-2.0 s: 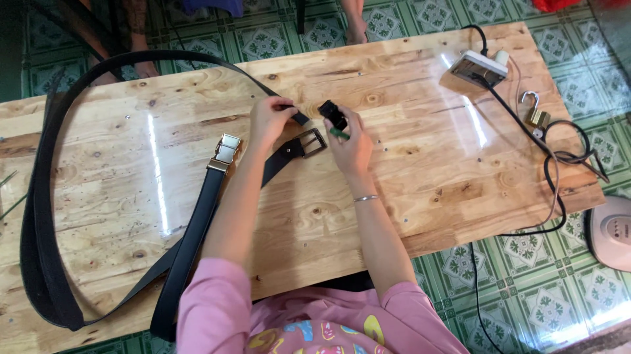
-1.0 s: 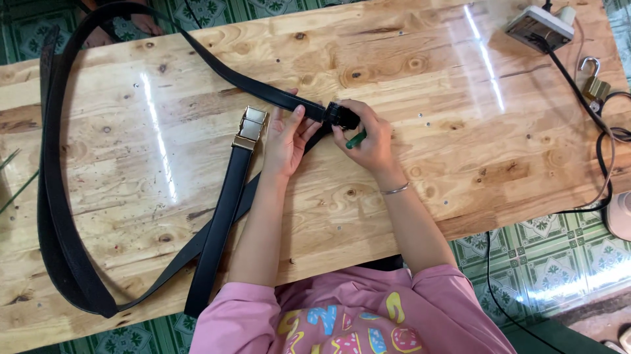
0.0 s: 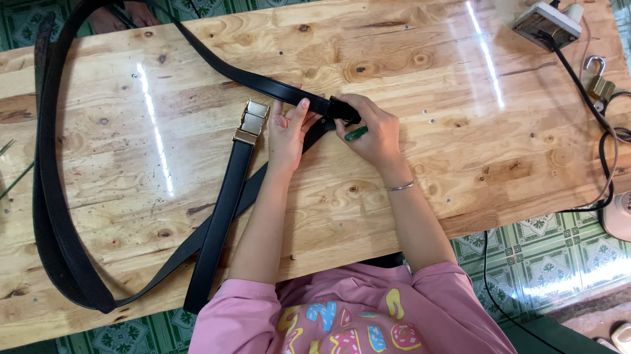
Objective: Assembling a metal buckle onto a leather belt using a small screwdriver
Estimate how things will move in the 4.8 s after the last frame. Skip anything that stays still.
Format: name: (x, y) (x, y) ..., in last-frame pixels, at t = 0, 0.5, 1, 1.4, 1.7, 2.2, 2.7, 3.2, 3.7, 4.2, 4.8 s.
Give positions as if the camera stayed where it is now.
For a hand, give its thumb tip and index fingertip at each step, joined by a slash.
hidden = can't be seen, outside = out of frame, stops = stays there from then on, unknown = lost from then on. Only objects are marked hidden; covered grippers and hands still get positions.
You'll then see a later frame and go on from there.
black leather belt strap: (66, 34) (65, 35) (63, 37) (63, 34) (63, 31) (64, 32) (65, 25) (66, 32) (54, 38) stops
left hand: (307, 101)/(294, 84) (306, 104)/(299, 88) (307, 101)/(290, 81) (309, 104)/(302, 93) (310, 102)/(307, 97) (307, 101)/(304, 97) (307, 108)/(310, 110) (303, 98)/(299, 89) (294, 98)/(285, 78) (303, 101)/(300, 104) (307, 102)/(304, 105)

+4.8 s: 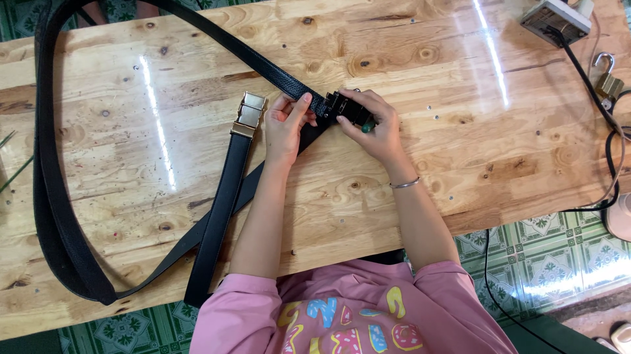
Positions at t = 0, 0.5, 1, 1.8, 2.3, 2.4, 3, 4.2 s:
black metal clamp buckle: (348, 108) (345, 114) (337, 114) (342, 117) (342, 119) (341, 119) (344, 117) (333, 110)
small green screwdriver: (368, 125) (363, 130) (356, 133) (355, 135) (352, 137) (353, 138) (355, 136) (358, 130)
black leather belt strap: (50, 29) (52, 28) (54, 26) (62, 21) (58, 21) (58, 20) (58, 19) (41, 22)
left hand: (310, 97)/(307, 99) (311, 96)/(307, 99) (311, 100)/(310, 104) (325, 106)/(316, 92) (334, 113)/(326, 103) (335, 111)/(330, 109) (336, 109)/(331, 107) (328, 104)/(325, 102)
right hand: (338, 118)/(341, 91) (331, 123)/(331, 97) (328, 120)/(329, 95) (327, 122)/(328, 95) (330, 127)/(328, 100) stops

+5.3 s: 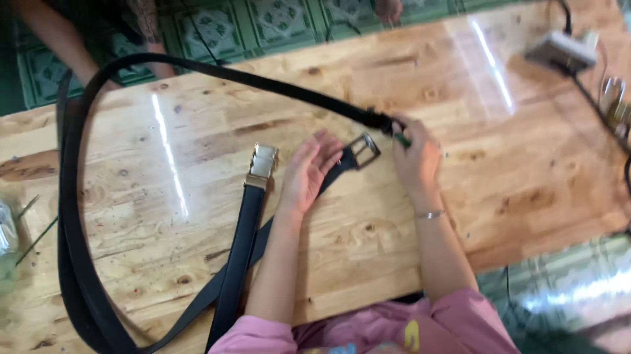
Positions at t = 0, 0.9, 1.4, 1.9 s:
black metal clamp buckle: (385, 123) (444, 123) (447, 120) (440, 119)
small green screwdriver: (401, 139) (450, 140) (450, 136) (439, 134)
black leather belt strap: (94, 87) (126, 122) (133, 114) (157, 104)
left hand: (318, 146)/(324, 131) (306, 161)/(318, 146) (329, 168)/(331, 160) (362, 171)/(346, 150)
right hand: (395, 126)/(394, 116) (447, 147)/(451, 119) (445, 141)/(451, 107) (438, 138)/(447, 106)

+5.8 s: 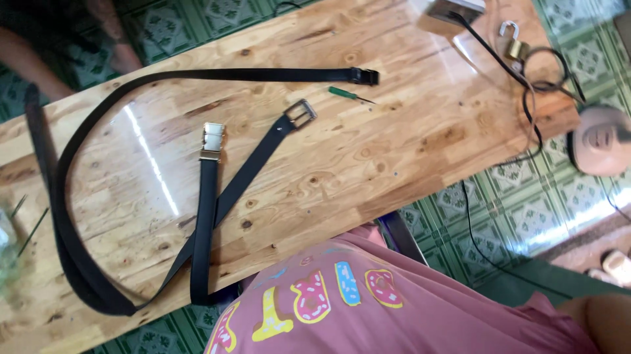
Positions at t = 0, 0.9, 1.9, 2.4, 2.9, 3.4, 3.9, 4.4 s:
right hand: (221, 230)/(223, 214) (281, 172)/(277, 166) (281, 158)/(277, 162) (291, 162)/(280, 168) (306, 114)/(308, 103) (303, 110)/(305, 101) (304, 106)/(307, 103) (324, 105)/(320, 104)

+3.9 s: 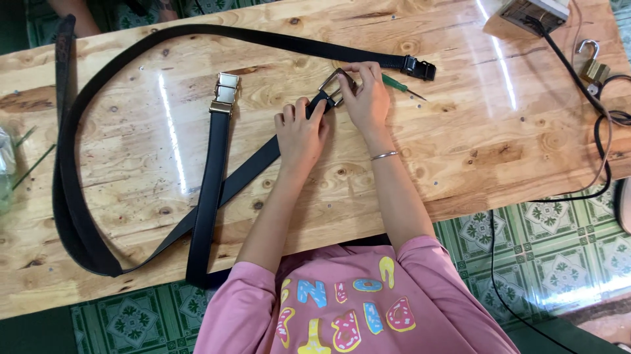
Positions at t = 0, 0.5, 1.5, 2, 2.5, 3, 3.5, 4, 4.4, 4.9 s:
left hand: (323, 118)/(322, 101) (321, 122)/(324, 104) (337, 125)/(336, 100) (337, 99)/(334, 94) (334, 100)/(329, 95) (333, 99)/(328, 95) (334, 95)/(330, 92) (335, 95)/(331, 92) (311, 116)/(315, 99) (334, 125)/(329, 105)
right hand: (341, 75)/(345, 73) (364, 77)/(359, 75) (347, 104)/(345, 91) (351, 83)/(348, 78) (354, 80)/(346, 77) (347, 85)/(346, 76) (358, 78)/(350, 75) (355, 79)/(350, 76) (342, 90)/(348, 73) (346, 90)/(347, 72)

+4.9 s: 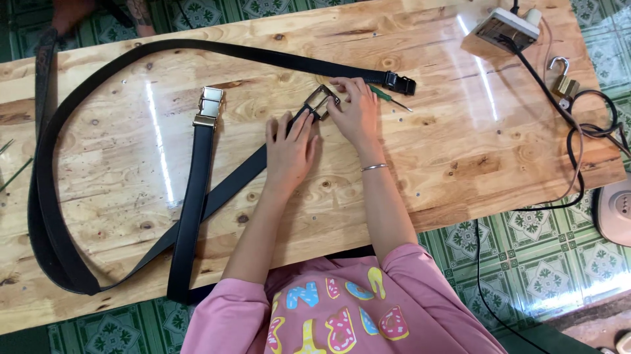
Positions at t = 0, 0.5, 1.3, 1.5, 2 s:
right hand: (329, 102)/(330, 84) (329, 99)/(329, 84) (320, 90)/(333, 83) stops

